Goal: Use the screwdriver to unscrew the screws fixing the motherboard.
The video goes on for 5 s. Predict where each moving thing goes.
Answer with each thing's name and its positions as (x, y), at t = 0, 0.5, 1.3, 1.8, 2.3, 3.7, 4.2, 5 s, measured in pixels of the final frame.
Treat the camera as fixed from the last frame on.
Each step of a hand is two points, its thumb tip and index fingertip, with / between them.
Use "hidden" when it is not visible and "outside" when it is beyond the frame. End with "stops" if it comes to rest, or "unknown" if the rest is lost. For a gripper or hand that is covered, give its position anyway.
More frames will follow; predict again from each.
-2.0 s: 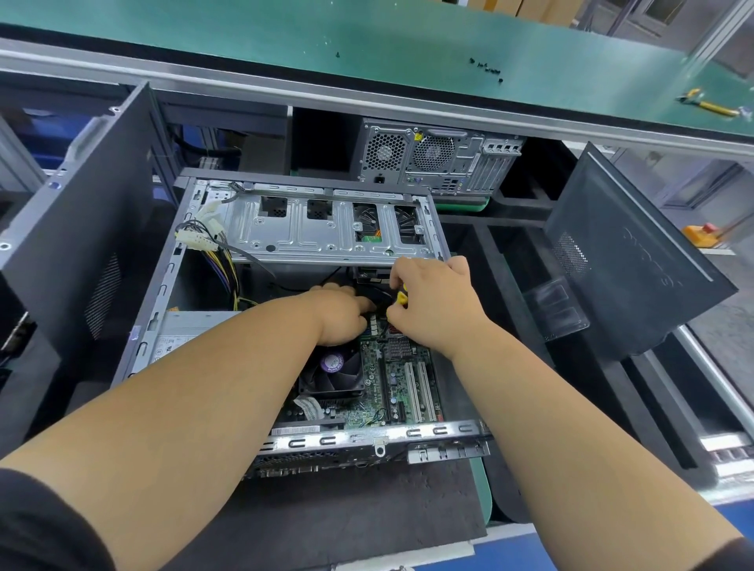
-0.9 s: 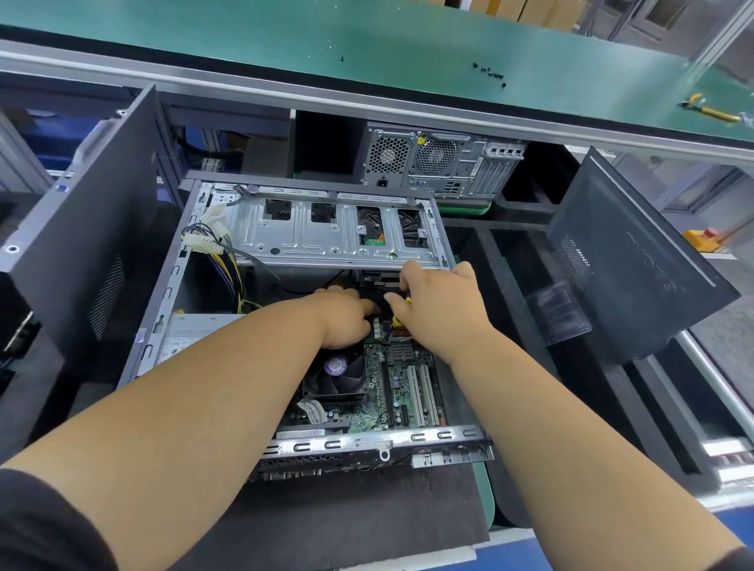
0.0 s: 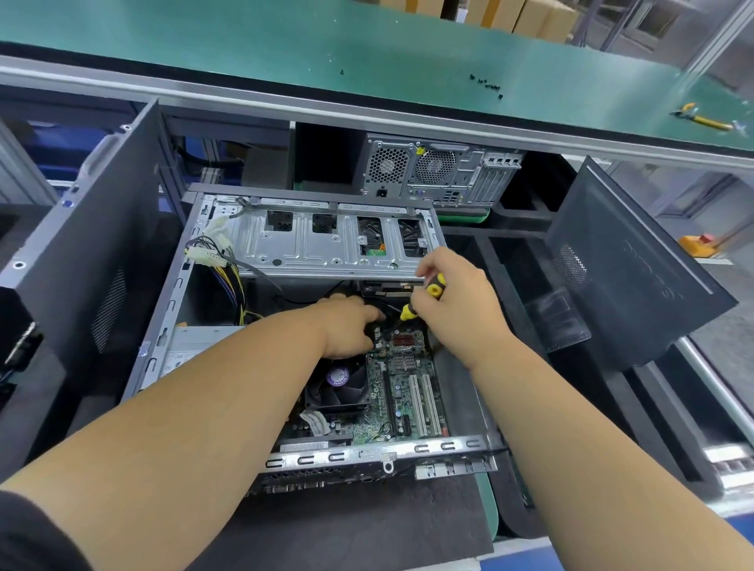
yellow and black screwdriver: (418, 303) (457, 272) (644, 303) (613, 283) (506, 269) (426, 319) stops
left hand: (371, 341)/(386, 311) (393, 316)/(391, 317) (564, 392)/(569, 397) (567, 356)/(569, 360) (435, 297)/(450, 314) (390, 343)/(414, 342) (394, 345)/(417, 343) (399, 351)/(425, 343)
right hand: (420, 290)/(417, 277) (482, 246)/(484, 232) (671, 293)/(677, 293) (630, 268)/(636, 275) (521, 247)/(527, 253) (423, 309)/(424, 303) stops

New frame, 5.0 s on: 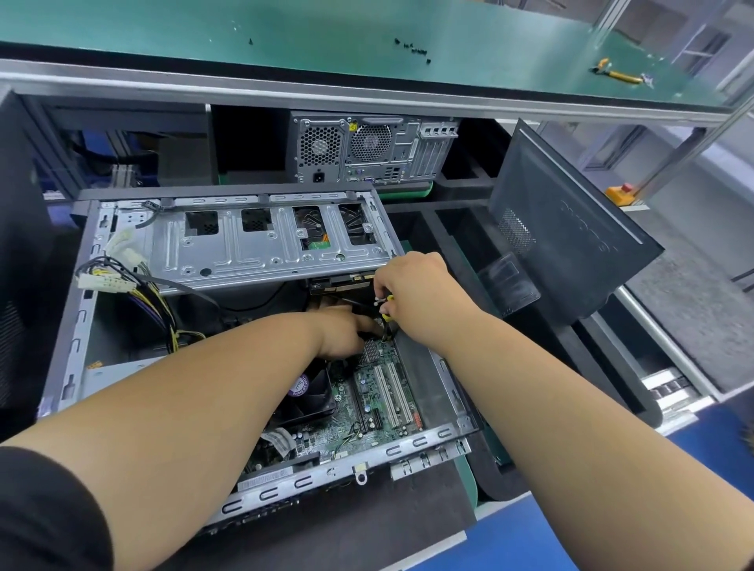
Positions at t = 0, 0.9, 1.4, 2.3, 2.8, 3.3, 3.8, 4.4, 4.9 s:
right hand: (383, 296)/(378, 292) (390, 296)/(371, 287) (387, 295)/(367, 289) (369, 293)/(370, 281) (379, 295)/(371, 281) (369, 293)/(370, 278) (366, 294)/(371, 285) (391, 298)/(360, 284) (376, 291)/(363, 285)

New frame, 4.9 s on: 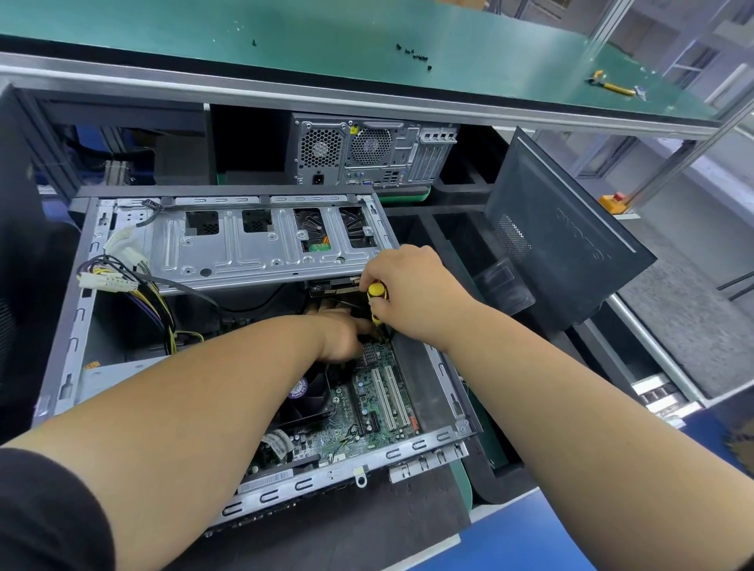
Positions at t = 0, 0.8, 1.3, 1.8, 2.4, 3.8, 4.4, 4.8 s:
left hand: (356, 349)/(380, 335) (357, 351)/(369, 320) (356, 351)/(367, 321) (357, 350)/(372, 325) (360, 354)/(380, 331) (381, 329)/(372, 328) (379, 330)/(373, 332) (367, 338)/(376, 332)
right hand: (377, 295)/(363, 288) (370, 302)/(363, 300) (387, 298)/(361, 295) (390, 297)/(365, 298) (394, 300)/(370, 300) (380, 305)/(373, 310) (401, 297)/(372, 295) (373, 299)/(372, 284)

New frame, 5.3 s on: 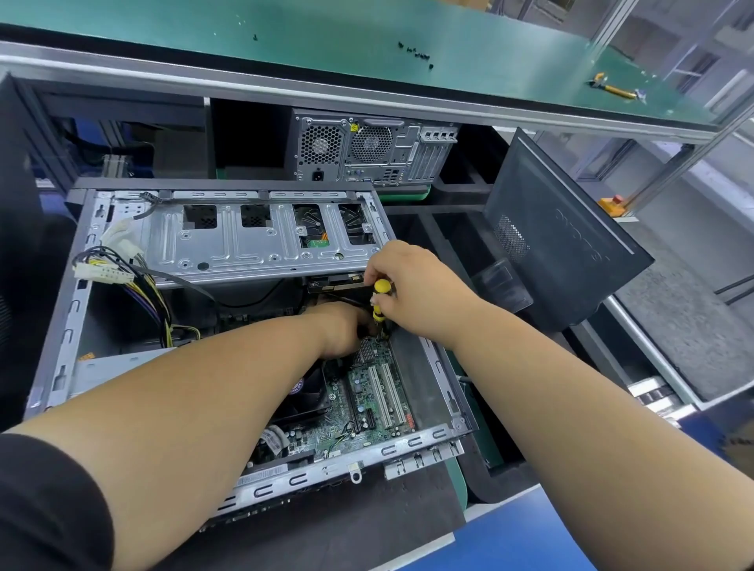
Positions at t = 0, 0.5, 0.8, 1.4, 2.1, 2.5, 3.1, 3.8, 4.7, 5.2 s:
yellow and black screwdriver: (379, 306) (382, 309) (379, 309) (385, 298) (443, 267) (529, 257) (555, 278) (458, 200) (225, 328) (220, 326)
left hand: (355, 339)/(379, 331) (354, 344)/(380, 332) (352, 343)/(378, 330) (373, 345)/(369, 331) (373, 308)/(375, 332) (489, 304)/(482, 331) (537, 362)/(526, 364) (364, 293)/(375, 306) (194, 324)/(209, 338) (198, 319)/(196, 331)
right hand: (376, 295)/(369, 284) (366, 296)/(366, 291) (380, 297)/(365, 288) (390, 282)/(375, 274) (483, 242)/(471, 236) (581, 240)/(565, 245) (587, 260)/(580, 264) (460, 185)/(457, 180) (218, 310)/(221, 308) (218, 314)/(217, 309)

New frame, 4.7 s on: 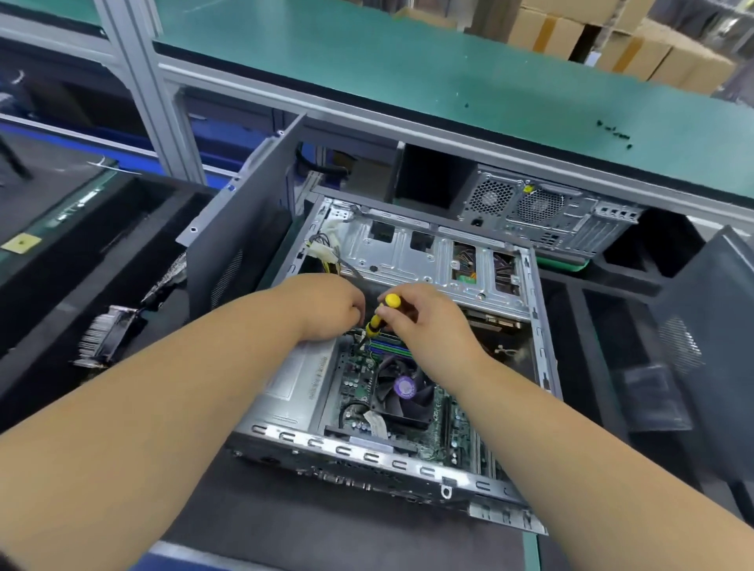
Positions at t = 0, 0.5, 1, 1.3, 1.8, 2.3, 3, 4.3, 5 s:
left hand: (356, 309)/(360, 324) (358, 307)/(352, 315) (358, 305)/(352, 316) (358, 306)/(350, 317) (357, 307)/(354, 317) (357, 308)/(346, 316) (356, 309)/(352, 314) (367, 319)/(378, 299) (365, 318)/(371, 304)
right hand: (379, 304)/(381, 304) (376, 308)/(375, 304) (374, 307)/(374, 305) (374, 306)/(375, 303) (369, 308)/(369, 301) (370, 309)/(362, 293) (365, 304)/(369, 292) (377, 303)/(365, 284) (383, 308)/(372, 300)

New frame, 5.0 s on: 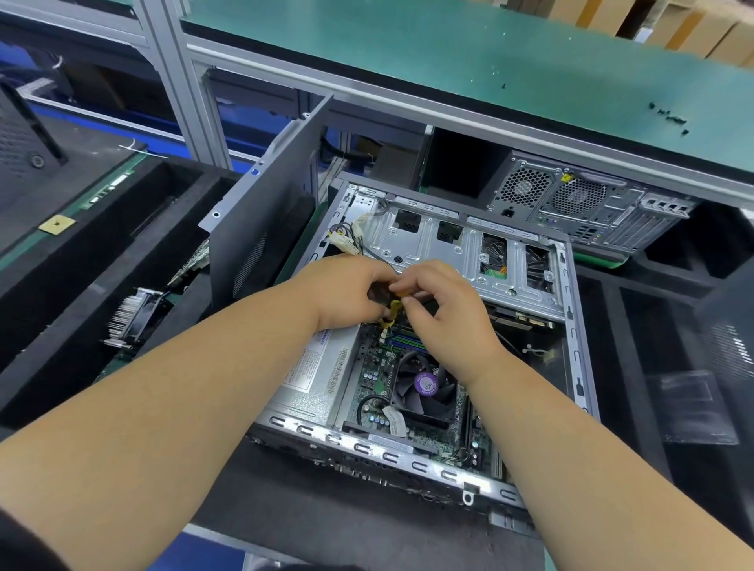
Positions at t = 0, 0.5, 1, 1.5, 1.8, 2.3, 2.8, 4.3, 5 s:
right hand: (407, 301)/(395, 293) (409, 294)/(391, 280) (395, 299)/(393, 284) (397, 297)/(392, 280) (393, 301)/(391, 286) (407, 297)/(394, 281) stops

